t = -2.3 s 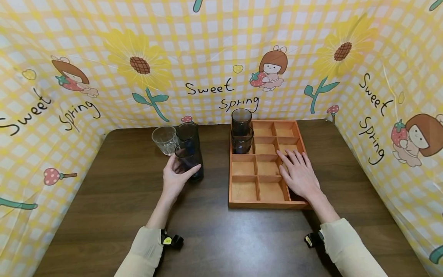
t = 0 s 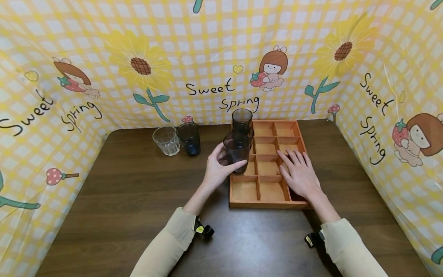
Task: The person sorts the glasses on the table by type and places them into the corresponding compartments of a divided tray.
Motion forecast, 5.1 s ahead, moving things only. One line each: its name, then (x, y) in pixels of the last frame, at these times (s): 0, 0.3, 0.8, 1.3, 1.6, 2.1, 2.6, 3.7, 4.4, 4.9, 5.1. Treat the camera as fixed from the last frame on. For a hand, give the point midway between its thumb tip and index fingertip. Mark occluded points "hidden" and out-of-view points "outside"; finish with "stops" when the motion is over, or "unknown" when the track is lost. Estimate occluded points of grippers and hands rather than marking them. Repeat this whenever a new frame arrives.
smoky dark glass: (237, 152) (239, 151) (241, 153) (243, 154) (244, 155) (244, 155) (244, 154) (244, 157) stops
left hand: (231, 151) (234, 150) (235, 152) (237, 154) (237, 154) (238, 154) (237, 155) (237, 158) (237, 158) (220, 155) (200, 148)

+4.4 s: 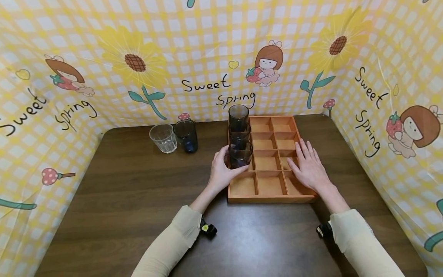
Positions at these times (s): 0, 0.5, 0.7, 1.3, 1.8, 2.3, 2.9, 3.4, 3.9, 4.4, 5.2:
smoky dark glass: (186, 136) (186, 136) (186, 136) (186, 136) (186, 136) (187, 135) (187, 134) (186, 135) (190, 140) (194, 148) (211, 162)
left hand: (234, 155) (217, 151) (197, 145) (177, 140) (180, 140) (182, 136) (182, 134) (184, 136) (187, 140) (192, 147) (208, 161)

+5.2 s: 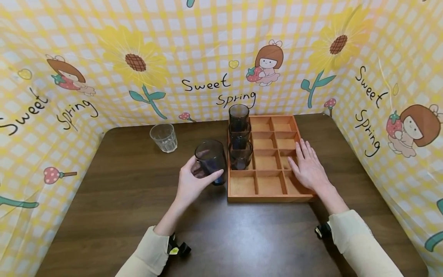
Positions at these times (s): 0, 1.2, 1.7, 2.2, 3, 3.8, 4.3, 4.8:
smoky dark glass: (211, 161) (245, 170) (246, 175) (248, 178) (243, 177) stops
left hand: (208, 160) (240, 174) (241, 176) (240, 179) (238, 181) (165, 147) (148, 142) (151, 138)

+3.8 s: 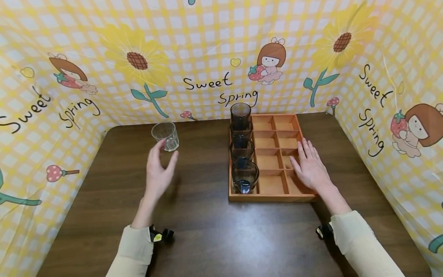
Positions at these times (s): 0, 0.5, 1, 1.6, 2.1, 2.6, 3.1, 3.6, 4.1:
clear faceted glass: (165, 136) (165, 136) (165, 136) (165, 136) (166, 137) (166, 136) (179, 133) (193, 127) (216, 115)
left hand: (167, 146) (149, 141) (152, 136) (157, 133) (158, 130) (161, 131) (173, 126) (188, 117) (212, 105)

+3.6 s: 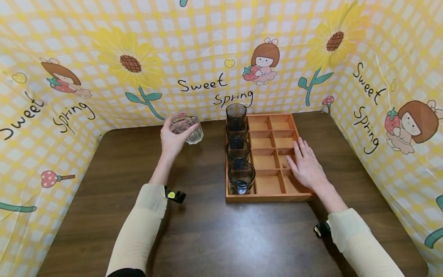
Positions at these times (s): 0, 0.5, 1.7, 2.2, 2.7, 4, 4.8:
clear faceted glass: (188, 129) (211, 116) (258, 106) (260, 116) (258, 118) (259, 121) hidden
left hand: (183, 119) (206, 106) (251, 102) (253, 113) (251, 116) (252, 118) unknown

